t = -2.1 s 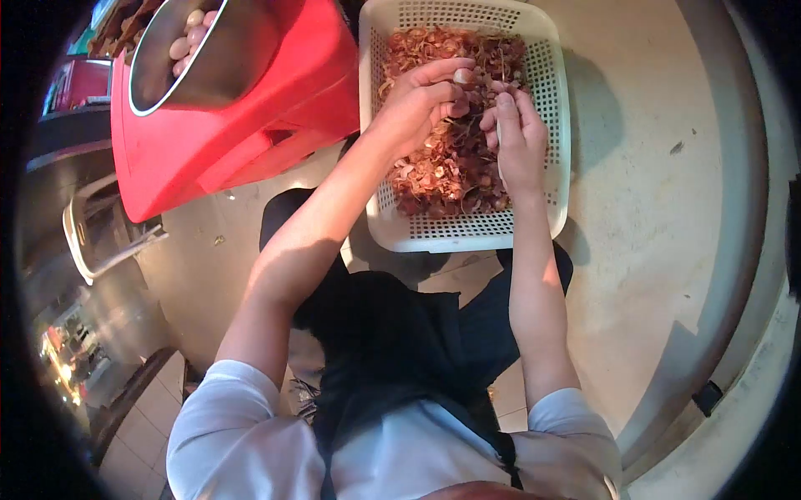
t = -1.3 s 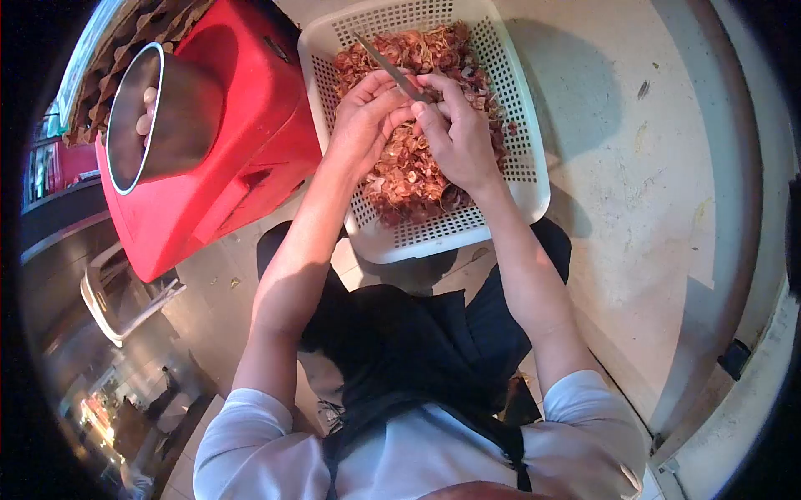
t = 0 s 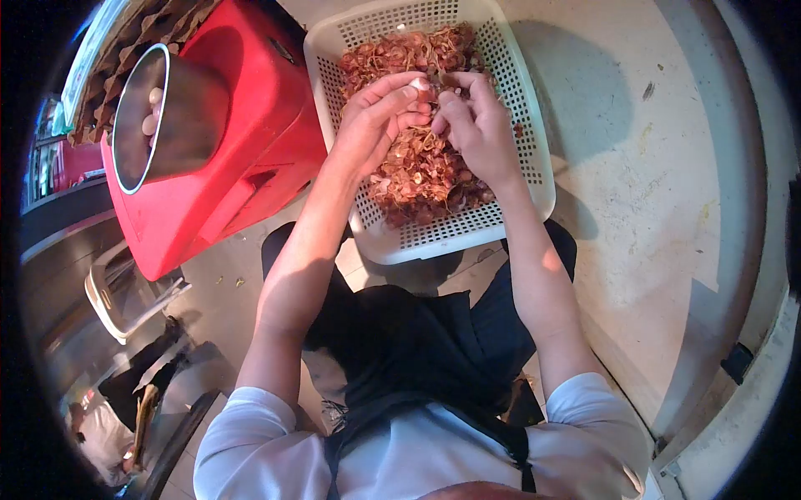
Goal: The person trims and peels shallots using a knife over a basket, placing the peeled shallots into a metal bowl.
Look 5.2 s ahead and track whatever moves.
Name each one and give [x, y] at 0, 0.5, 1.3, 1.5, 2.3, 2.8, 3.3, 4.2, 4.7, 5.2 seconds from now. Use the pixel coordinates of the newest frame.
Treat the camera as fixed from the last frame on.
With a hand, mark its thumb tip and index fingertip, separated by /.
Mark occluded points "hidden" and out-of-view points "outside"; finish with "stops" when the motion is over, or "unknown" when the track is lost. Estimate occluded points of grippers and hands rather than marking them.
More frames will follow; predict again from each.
white-handled paring knife: [444, 87] [431, 90] [438, 86] [434, 86] [433, 90] [423, 95] [437, 88] [434, 89] [426, 95] [447, 83]

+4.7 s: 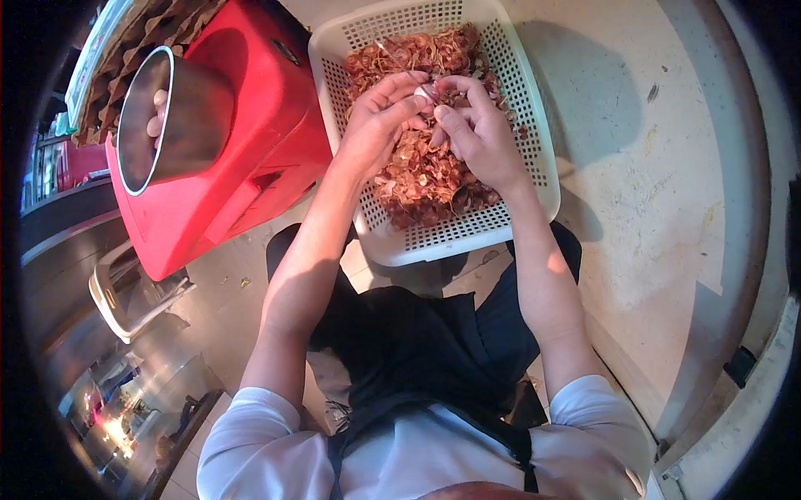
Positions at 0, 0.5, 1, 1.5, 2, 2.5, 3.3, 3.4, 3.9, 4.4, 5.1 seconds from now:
white-handled paring knife: [431, 97] [452, 85] [432, 102] [438, 92] [430, 101] [429, 102] [433, 98] [434, 96] [450, 86] stops
right hand: [442, 110]/[442, 97] [454, 101]/[456, 90] [440, 115]/[444, 93] [446, 107]/[450, 87] [438, 116]/[441, 96] [440, 116]/[442, 96] [439, 110]/[445, 97] [439, 110]/[445, 99] [456, 100]/[449, 105] stops

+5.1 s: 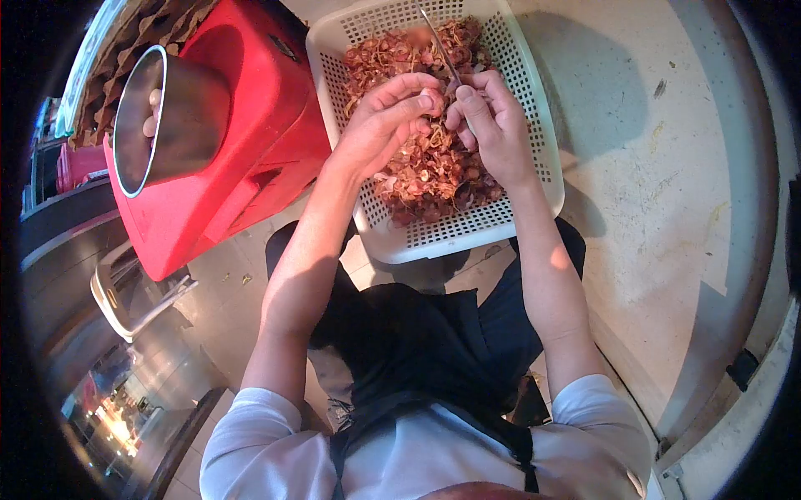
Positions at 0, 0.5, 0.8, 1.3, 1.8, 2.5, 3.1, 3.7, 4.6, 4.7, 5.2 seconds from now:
white-handled paring knife: [456, 77] [472, 77] [463, 79] [431, 98] [433, 90] [445, 86] [450, 81] [440, 91] [435, 90] [438, 89] [460, 80]
right hand: [461, 90]/[456, 93] [473, 84]/[466, 84] [466, 89]/[467, 79] [441, 110]/[445, 83] [440, 104]/[443, 91] [452, 98]/[448, 94] [455, 97]/[454, 92] [445, 102]/[445, 94] [445, 105]/[442, 86] [445, 104]/[442, 86] [463, 89]/[457, 76]

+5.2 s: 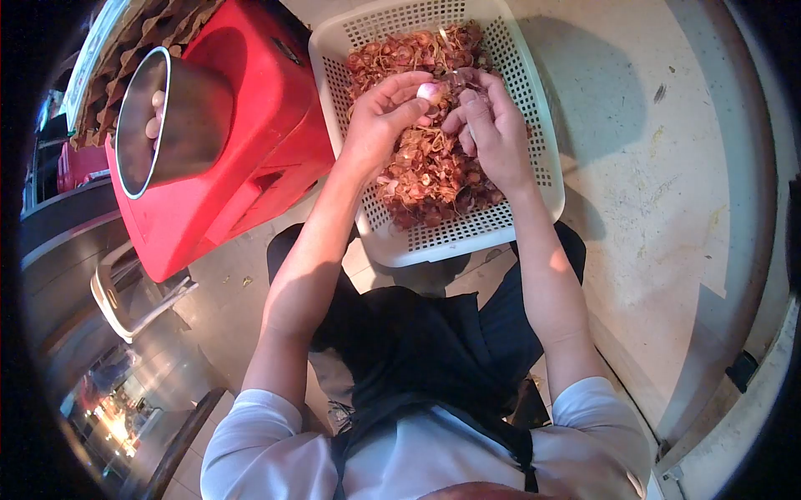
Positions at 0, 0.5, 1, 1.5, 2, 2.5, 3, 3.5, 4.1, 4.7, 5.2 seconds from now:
white-handled paring knife: [462, 85] [458, 87] [485, 79] [495, 83] [499, 76] [486, 74] [491, 69] [494, 73] [500, 76] [512, 73] [500, 69]
left hand: [425, 99]/[429, 77] [430, 105]/[434, 79] [423, 106]/[431, 84] [230, 108]/[240, 84] [457, 202]/[471, 181] [472, 193]/[477, 182] [439, 132]/[460, 106] [426, 127]/[441, 116] [422, 104]/[432, 81] [486, 185]/[504, 165] [448, 98]/[462, 103]
right hand: [465, 95]/[459, 81] [462, 97]/[456, 90] [487, 86]/[480, 82] [497, 85]/[491, 79] [498, 83]/[500, 74] [485, 89]/[495, 75] [488, 80]/[494, 72] [487, 81]/[495, 70] [499, 76]/[496, 76] [510, 74]/[509, 71] [496, 77]/[494, 73]

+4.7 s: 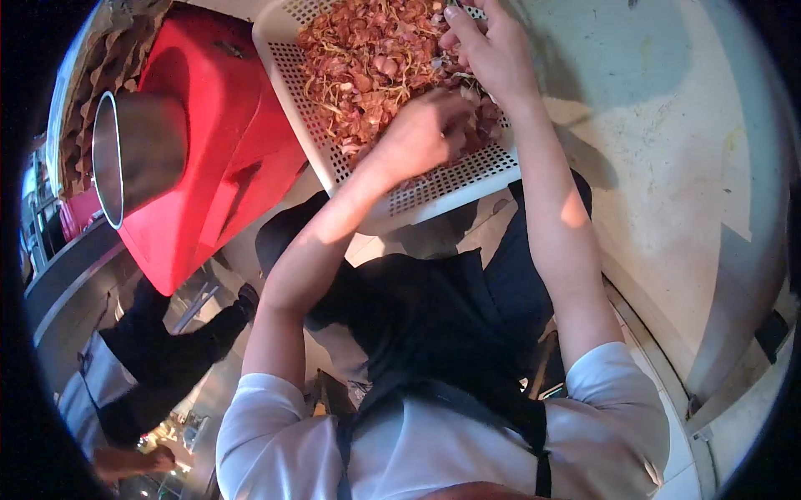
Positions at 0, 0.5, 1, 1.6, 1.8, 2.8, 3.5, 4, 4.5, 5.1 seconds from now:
white-handled paring knife: [456, 6] [442, 5] [420, 42] [449, 23] [424, 25] [382, 39] [393, 30] [400, 26] [401, 20] [427, 60]
reddish-brown shallot: hidden [401, 47] [384, 49] [405, 50] [388, 40] [367, 37] [381, 39] [384, 38] [384, 32] [394, 37]
left hand: [459, 132]/[474, 107] [388, 48]/[409, 50] [383, 47]/[385, 38] [390, 44]/[397, 41] [369, 37]/[376, 31] [358, 34]/[365, 25] [370, 39]/[373, 31] [378, 46]/[380, 42] [383, 46]/[376, 23] [399, 42]/[410, 34]
right hand: [451, 7]/[455, 5] [437, 14]/[440, 12] [400, 51]/[411, 40] [424, 26]/[428, 13] [426, 19]/[414, 32] [393, 49]/[393, 35] [399, 39]/[403, 41] [407, 34]/[412, 35] [409, 33]/[413, 24] [409, 30]/[412, 32]

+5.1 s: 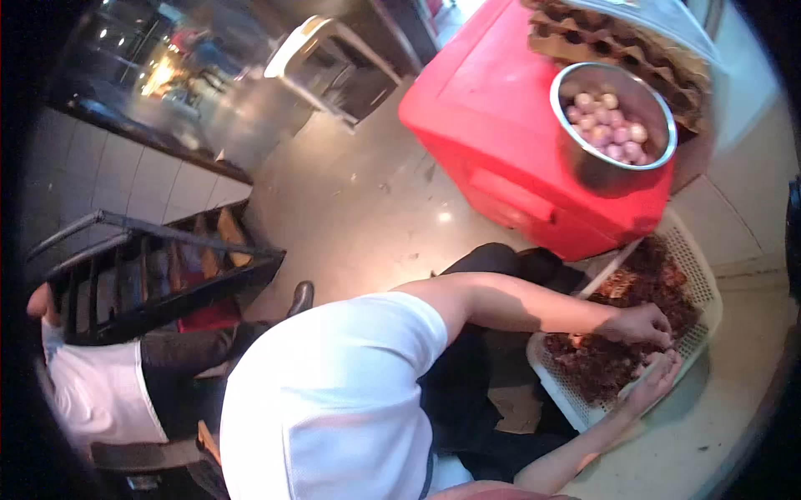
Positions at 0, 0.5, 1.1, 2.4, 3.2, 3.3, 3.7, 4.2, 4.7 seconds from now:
white-handled paring knife: [653, 364] [669, 354] [666, 345] [667, 338] [675, 344] [677, 341] [670, 341] [674, 348] [675, 353]
left hand: [663, 344]/[666, 344] [652, 343]/[663, 335] [665, 330]/[672, 317] [666, 329]/[672, 321] [662, 351]/[674, 339] [662, 351]/[672, 337] [667, 336]/[673, 326] stops

